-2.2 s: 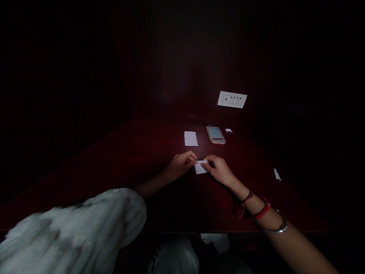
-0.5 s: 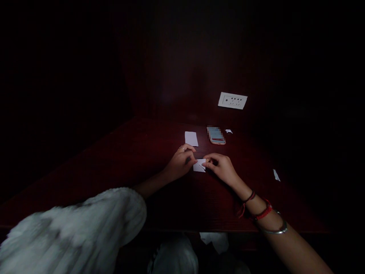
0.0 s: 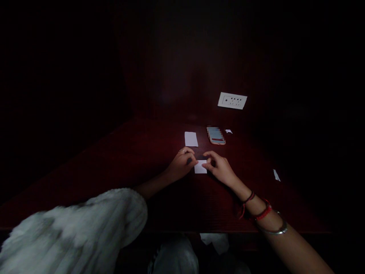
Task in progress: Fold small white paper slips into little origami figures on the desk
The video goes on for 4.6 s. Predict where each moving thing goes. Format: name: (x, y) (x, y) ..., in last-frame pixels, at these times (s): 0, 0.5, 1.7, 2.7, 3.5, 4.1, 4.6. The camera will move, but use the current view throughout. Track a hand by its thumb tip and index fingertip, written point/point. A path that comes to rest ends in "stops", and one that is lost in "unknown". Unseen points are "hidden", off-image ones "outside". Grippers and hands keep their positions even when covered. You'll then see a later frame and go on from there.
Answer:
left hand: (197, 161)/(195, 163) (197, 171)/(201, 171) (192, 177)/(204, 179) (192, 177)/(202, 179) (192, 176)/(203, 176) stops
right hand: (204, 165)/(203, 156) (204, 174)/(199, 167) (205, 177)/(200, 175) (206, 167)/(207, 170) (207, 168)/(206, 168) (209, 175)/(201, 173) (211, 174)/(206, 174)

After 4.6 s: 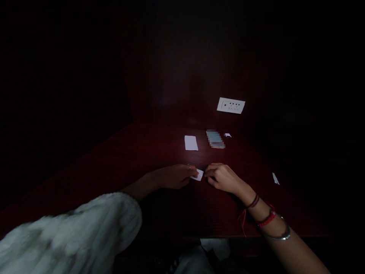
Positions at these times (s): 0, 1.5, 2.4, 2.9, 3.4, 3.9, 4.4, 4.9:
left hand: (190, 179)/(202, 179) (183, 177)/(202, 178) (184, 177)/(202, 177) (185, 176)/(202, 178) (189, 178)/(205, 177) stops
right hand: (209, 178)/(204, 178) (206, 172)/(206, 170) (208, 172)/(203, 171) (208, 175)/(204, 178) (210, 176)/(204, 179) (210, 175)/(201, 175) (213, 175)/(209, 176) (208, 178)/(202, 175)

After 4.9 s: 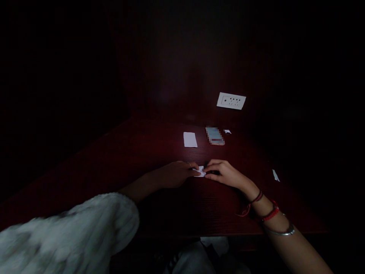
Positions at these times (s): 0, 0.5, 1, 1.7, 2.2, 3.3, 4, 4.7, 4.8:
right hand: (208, 176)/(202, 173) (208, 173)/(206, 175) (207, 170)/(206, 172) (208, 179)/(205, 180) (212, 172)/(207, 168) (207, 168)/(207, 170) (211, 174)/(204, 175) (215, 173)/(207, 173) (213, 173)/(204, 172)

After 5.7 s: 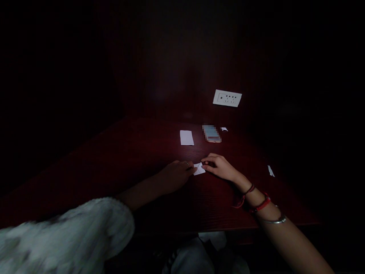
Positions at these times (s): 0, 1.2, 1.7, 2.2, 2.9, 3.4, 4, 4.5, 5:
right hand: (205, 166)/(201, 162) (207, 171)/(202, 173) (209, 173)/(205, 174) (208, 171)/(202, 170) (205, 167)/(205, 169) (204, 168)/(205, 169) (209, 172)/(202, 173) (205, 171)/(203, 169) (204, 171)/(201, 173)

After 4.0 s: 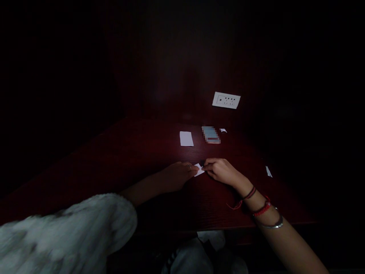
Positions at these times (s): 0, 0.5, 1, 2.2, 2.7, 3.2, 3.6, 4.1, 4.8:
left hand: (190, 178)/(200, 173) (188, 175)/(199, 171) (187, 176)/(200, 173) (185, 175)/(201, 171) (187, 163)/(195, 162) (185, 171)/(192, 172) (187, 172)/(194, 172) (188, 175)/(197, 173) (184, 177)/(201, 175)
right hand: (209, 171)/(202, 172) (204, 170)/(202, 169) (203, 170)/(200, 172) (208, 173)/(203, 175) (208, 172)/(201, 170) (205, 177)/(199, 172) (202, 177)/(197, 169) (203, 172)/(199, 172) (203, 168)/(202, 170)

